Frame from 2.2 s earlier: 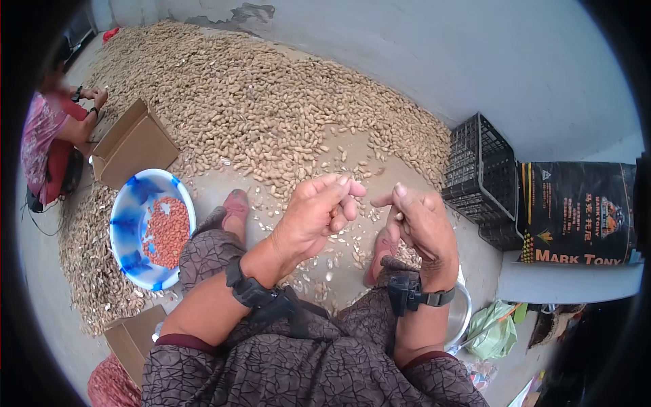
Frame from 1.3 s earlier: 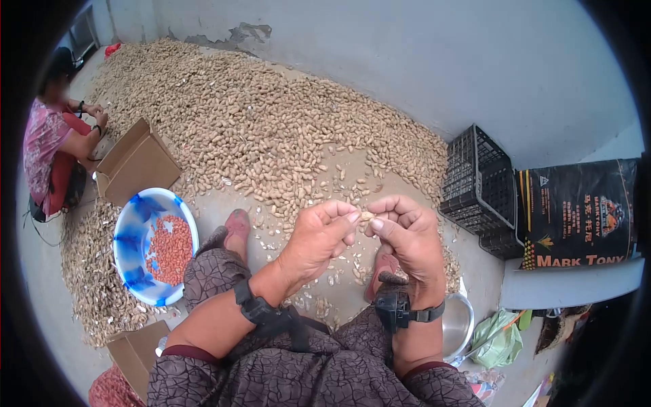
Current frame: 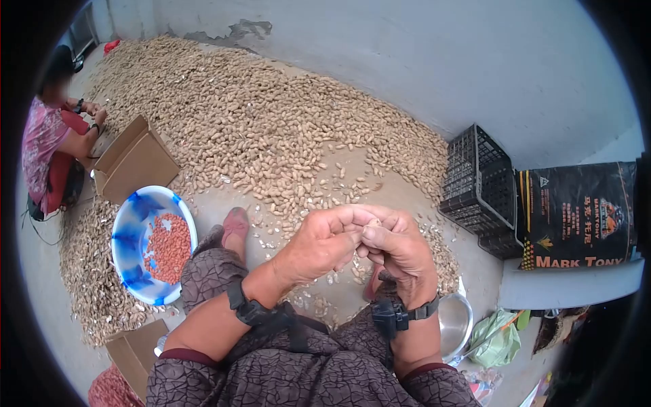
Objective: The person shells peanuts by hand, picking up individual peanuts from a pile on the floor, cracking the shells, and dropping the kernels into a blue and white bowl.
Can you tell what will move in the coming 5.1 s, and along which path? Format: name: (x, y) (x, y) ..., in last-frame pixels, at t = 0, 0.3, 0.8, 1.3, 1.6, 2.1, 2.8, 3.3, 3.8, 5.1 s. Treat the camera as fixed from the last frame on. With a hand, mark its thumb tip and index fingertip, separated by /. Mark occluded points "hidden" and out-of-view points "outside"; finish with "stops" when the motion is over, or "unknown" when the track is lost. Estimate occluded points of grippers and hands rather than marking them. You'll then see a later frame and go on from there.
small tan peanut pod: (373, 224) (370, 220) (364, 213) (358, 206) (362, 213) (362, 207) (361, 200) (362, 194) (367, 198) (360, 223)
left hand: (365, 237)/(380, 224) (364, 248)/(378, 231) (363, 228)/(374, 216) (354, 211)/(365, 206) (355, 217)/(363, 216) (360, 224)/(366, 217) (355, 199)/(365, 203) (356, 194)/(361, 195) (352, 196)/(358, 206) (361, 214)/(357, 222)
right hand: (367, 230)/(345, 217) (371, 225)/(348, 213) (367, 208)/(346, 200) (367, 208)/(357, 199) (370, 214)/(357, 204) (369, 218)/(363, 210) (375, 205)/(369, 201) (367, 202)/(363, 197) (364, 203)/(363, 200) (361, 232)/(361, 236)

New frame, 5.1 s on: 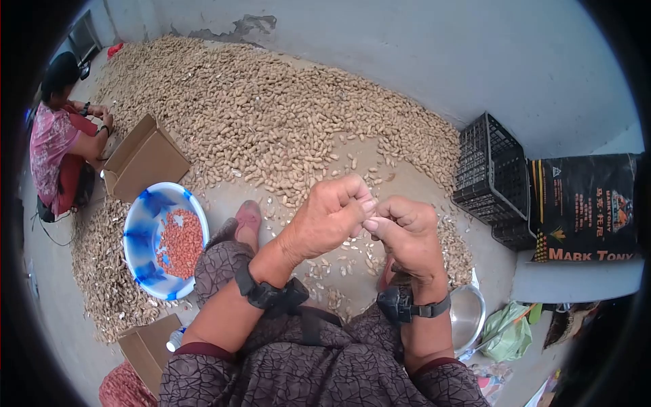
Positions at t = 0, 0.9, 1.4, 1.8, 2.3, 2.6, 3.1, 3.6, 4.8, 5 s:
small tan peanut pod: (370, 213) (381, 203) (397, 206) (382, 209) hidden hidden hidden hidden hidden hidden
brownish peanut pod: hidden hidden hidden hidden hidden (392, 222) (375, 217) (374, 211) stops
handful of red peanut kernels: hidden hidden hidden (367, 215) (333, 213) hidden hidden hidden (339, 210) hidden
left hand: (371, 204)/(367, 212) (374, 207)/(375, 201) (355, 187)/(361, 190) (383, 223)/(386, 209) (339, 177)/(355, 198) (370, 209)/(380, 228) (368, 212)/(367, 222) (368, 209)/(373, 209) (361, 208)/(367, 209) (363, 207)/(366, 206)
right hand: (371, 223)/(371, 226) (392, 197)/(387, 207) (406, 202)/(399, 215) (390, 204)/(385, 219) (390, 222)/(386, 252) (411, 183)/(375, 219) (393, 193)/(371, 215) (386, 204)/(380, 207) (383, 202)/(378, 200) (384, 202)/(377, 199)

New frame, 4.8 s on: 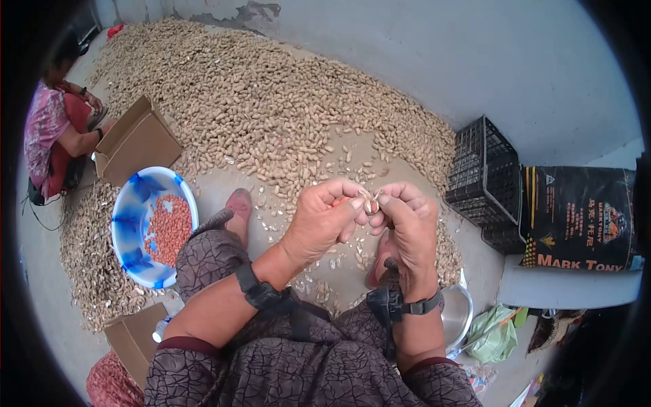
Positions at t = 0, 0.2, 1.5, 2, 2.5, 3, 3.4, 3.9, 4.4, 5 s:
handful of unshelled peanuts: hidden hidden hidden hidden hidden hidden hidden (368, 211) (359, 213) (350, 199)
left hand: (361, 201)/(367, 202) (363, 200)/(366, 199) (160, 128)/(166, 140) (147, 125)/(165, 135) (272, 151)/(285, 169) (308, 176)/(310, 198) (303, 172)/(312, 193) (304, 175)/(314, 195) (294, 178)/(307, 195) (304, 177)/(311, 196)
right hand: (384, 196)/(378, 194) (384, 196)/(377, 192) (357, 240)/(360, 239) (351, 229)/(353, 230) (309, 228)/(314, 222) (351, 210)/(349, 212) (366, 209)/(372, 210) (369, 200)/(367, 203) (361, 203)/(355, 207) (347, 198)/(350, 201)

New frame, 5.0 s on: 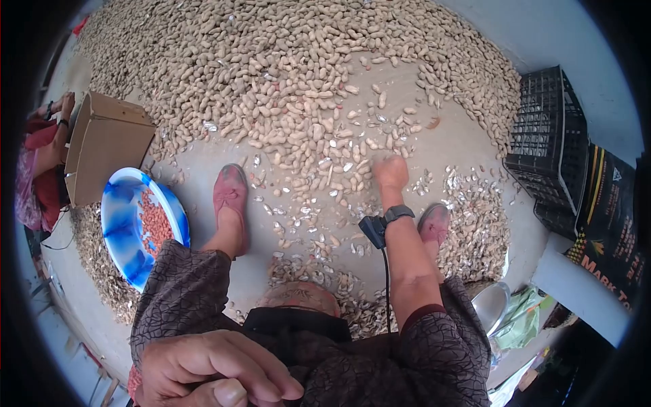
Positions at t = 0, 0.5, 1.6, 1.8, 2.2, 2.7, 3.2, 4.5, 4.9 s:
handful of unshelled peanuts: (385, 188) (365, 187) hidden hidden hidden outside outside (412, 397) (444, 405)
long pale peanut pod: hidden hidden hidden hidden hidden hidden hidden (412, 401) outside
left hand: (236, 394)/(272, 392) (245, 372)/(267, 325) outside outside outside outside outside/(407, 383) outside outside
right hand: (379, 159)/(385, 164) (362, 158)/(354, 163) outside outside outside outside/(411, 405) outside (502, 345)/(394, 371) (472, 398)/(442, 381)

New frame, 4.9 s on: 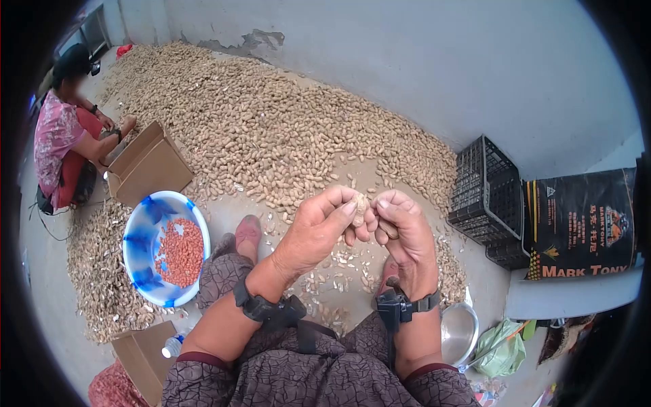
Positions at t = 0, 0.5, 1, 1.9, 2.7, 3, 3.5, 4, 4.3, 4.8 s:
long pale peanut pod: (359, 209) (366, 213) (363, 214) (368, 213) (358, 201) (354, 200) (347, 199) (346, 199) (356, 207) (365, 205)
left hand: (354, 204)/(368, 208) (361, 219)/(380, 201) (365, 231)/(376, 213) (370, 238)/(381, 205) (351, 201)/(363, 196) (356, 200)/(371, 189) (335, 184)/(350, 197) (335, 184)/(359, 195) (349, 187)/(367, 202) (357, 199)/(367, 212)
right hand: (384, 198)/(375, 202) (364, 219)/(353, 204) (358, 216)/(347, 206) (359, 219)/(353, 211) (365, 210)/(365, 202) (365, 198)/(360, 204) (348, 206)/(347, 205) (375, 204)/(371, 203) (367, 206)/(360, 202) (368, 203)/(361, 192)

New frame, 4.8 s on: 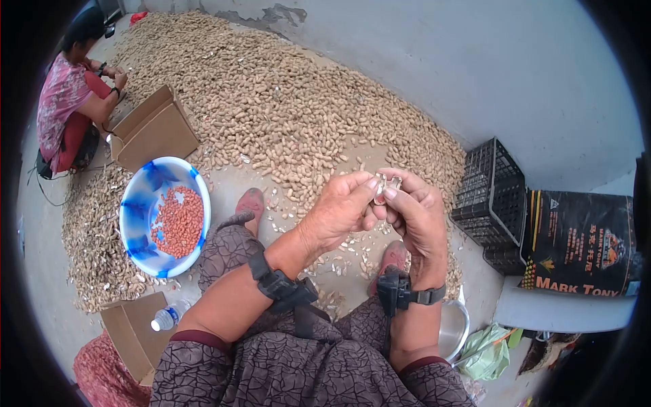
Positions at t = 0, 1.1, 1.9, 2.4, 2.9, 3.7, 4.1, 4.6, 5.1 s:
left hand: (378, 180)/(386, 194) (377, 208)/(392, 209) (387, 224)/(393, 220) (376, 190)/(388, 200) (374, 193)/(389, 195) (373, 197)/(376, 187) (371, 191)/(373, 187) (351, 185)/(357, 192) (318, 119)/(328, 131)
right hand: (390, 185)/(382, 174) (387, 204)/(386, 199) (399, 175)/(368, 195) (398, 196)/(392, 180) (391, 199)/(390, 187) (387, 198)/(381, 193) (380, 198)/(378, 189) (435, 209)/(444, 203) (437, 237)/(434, 237)

